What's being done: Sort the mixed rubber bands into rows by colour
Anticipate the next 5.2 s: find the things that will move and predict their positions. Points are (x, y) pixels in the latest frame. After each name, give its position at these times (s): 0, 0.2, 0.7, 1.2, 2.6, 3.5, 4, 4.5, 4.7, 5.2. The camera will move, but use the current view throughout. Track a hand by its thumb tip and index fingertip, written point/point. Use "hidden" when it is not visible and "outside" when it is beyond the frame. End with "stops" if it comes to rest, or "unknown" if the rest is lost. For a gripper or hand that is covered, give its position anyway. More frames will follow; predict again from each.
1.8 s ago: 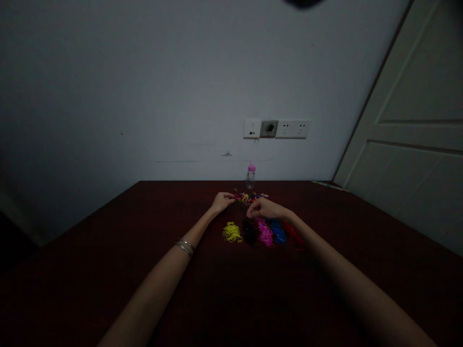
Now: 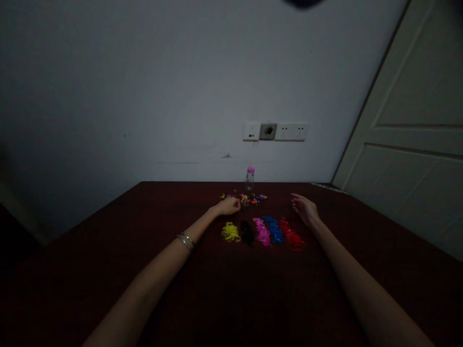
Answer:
red rubber band: hidden hidden hidden hidden hidden (266, 199) (279, 208) (289, 216) hidden hidden
left hand: (236, 210)/(239, 212) (238, 217)/(241, 219) (233, 200)/(230, 205) (222, 195)/(222, 202) (225, 197)/(223, 203) (224, 198)/(222, 203) (224, 198)/(223, 203) (224, 198)/(222, 203) (224, 197)/(222, 202) (233, 198)/(234, 197)
right hand: (294, 201)/(292, 195) (294, 201)/(293, 195) (294, 199)/(293, 196) (289, 199)/(286, 200) (271, 203)/(268, 198) (266, 197)/(266, 193) (281, 209)/(280, 204) (292, 215)/(291, 214) (295, 213)/(294, 214) (297, 214)/(294, 215)

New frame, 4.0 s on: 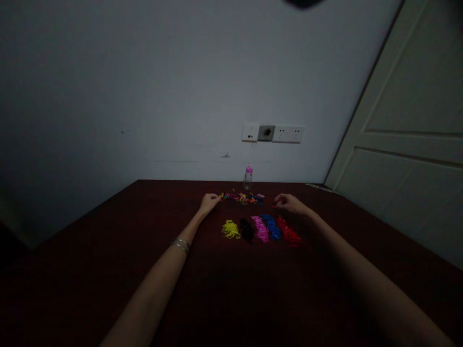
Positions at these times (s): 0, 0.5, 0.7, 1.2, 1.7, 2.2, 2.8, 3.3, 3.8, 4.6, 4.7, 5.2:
red rubber band: (275, 207) (285, 215) hidden hidden hidden hidden hidden hidden hidden hidden hidden hidden
blue rubber band: hidden hidden hidden hidden hidden (260, 204) (265, 208) (268, 216) hidden hidden hidden hidden
left hand: (222, 197)/(221, 202) (222, 197)/(220, 202) (222, 196)/(221, 201) (231, 197)/(232, 196) (257, 204)/(258, 203) (259, 203)/(261, 199) (261, 206)/(263, 208) (266, 215)/(266, 216) (218, 182)/(220, 191) (212, 188)/(213, 197) (212, 188)/(213, 197) (209, 187)/(213, 196)
right hand: (277, 207)/(276, 203) (288, 213)/(287, 212) (291, 212)/(290, 213) (292, 212)/(290, 213) (292, 213)/(290, 213) (292, 212)/(289, 213) (292, 212)/(289, 213) (292, 212)/(290, 213) (292, 213)/(290, 213) (290, 213)/(287, 214) (289, 213)/(287, 214) (285, 210)/(283, 211)

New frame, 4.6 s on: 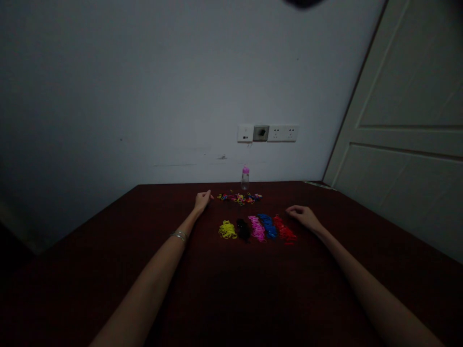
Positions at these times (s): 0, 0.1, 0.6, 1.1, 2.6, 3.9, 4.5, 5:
left hand: (211, 190)/(213, 199) (211, 190)/(213, 199) (207, 189)/(212, 198) (201, 187)/(209, 197) (202, 187)/(211, 196) (226, 202)/(226, 201) stops
right hand: (289, 212)/(287, 213) (288, 212)/(286, 213) (284, 209)/(282, 210) (262, 202)/(256, 198) (253, 207)/(255, 209) (285, 207)/(282, 206) stops

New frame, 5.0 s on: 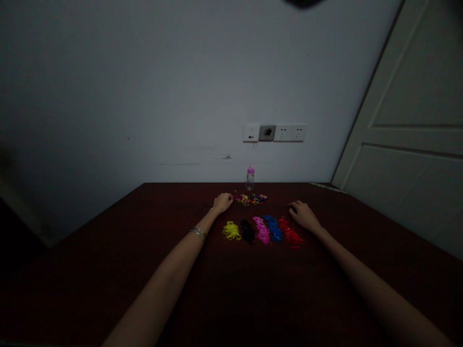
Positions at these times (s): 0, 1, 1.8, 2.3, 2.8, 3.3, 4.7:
black rubber band: (233, 200) (242, 218) hidden hidden hidden hidden hidden
red rubber band: hidden hidden hidden hidden hidden (261, 198) (285, 215)
left hand: (232, 200)/(233, 200) (239, 217)/(240, 217) (228, 199)/(225, 201) (222, 196)/(220, 200) stops
right hand: (290, 208)/(288, 207) (290, 208)/(287, 206) (289, 209)/(287, 206) (290, 209)/(287, 206) (275, 206)/(268, 201) (265, 200)/(261, 198) (291, 214)/(283, 208)

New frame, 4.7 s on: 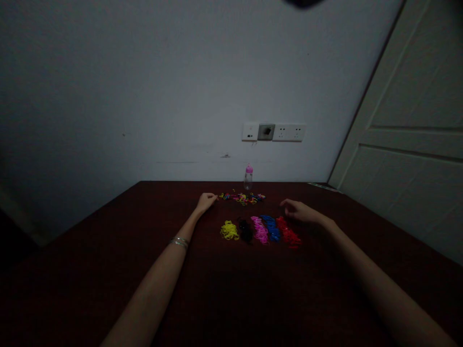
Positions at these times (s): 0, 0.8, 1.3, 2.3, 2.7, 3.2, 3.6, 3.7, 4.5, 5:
yellow rubber band: hidden hidden hidden (246, 202) (241, 197) (227, 215) stops
left hand: (217, 196)/(218, 201) (239, 204)/(240, 203) (242, 205)/(242, 206) (242, 203)/(244, 204) (240, 195)/(239, 197) (226, 215)/(224, 217) (227, 218)/(224, 219) (227, 217)/(224, 218) (204, 188)/(206, 195) (202, 187)/(206, 196)
right hand: (288, 213)/(281, 208) (294, 210)/(289, 209) (293, 211)/(290, 209) (293, 211)/(289, 210) (292, 211)/(288, 210) (292, 211)/(288, 210) (292, 211)/(289, 210) (292, 211)/(289, 210) (292, 210)/(288, 210) (266, 204)/(262, 202)

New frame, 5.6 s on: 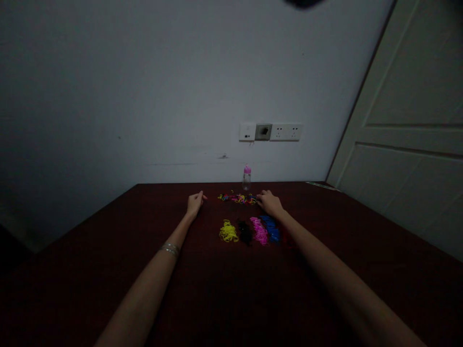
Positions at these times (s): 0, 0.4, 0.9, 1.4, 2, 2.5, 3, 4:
yellow rubber band: hidden hidden (248, 201) (231, 220) hidden hidden hidden hidden
left hand: (202, 191)/(205, 199) (203, 191)/(206, 199) (203, 191)/(206, 199) (203, 191)/(206, 199) (209, 197)/(209, 198) (221, 201)/(222, 201) (235, 202)/(236, 201) (232, 200)/(232, 200)
right hand: (257, 201)/(257, 201) (255, 200)/(256, 201) (251, 201)/(251, 201) (232, 220)/(230, 219) (285, 210)/(282, 210) (290, 213)/(286, 210) stops

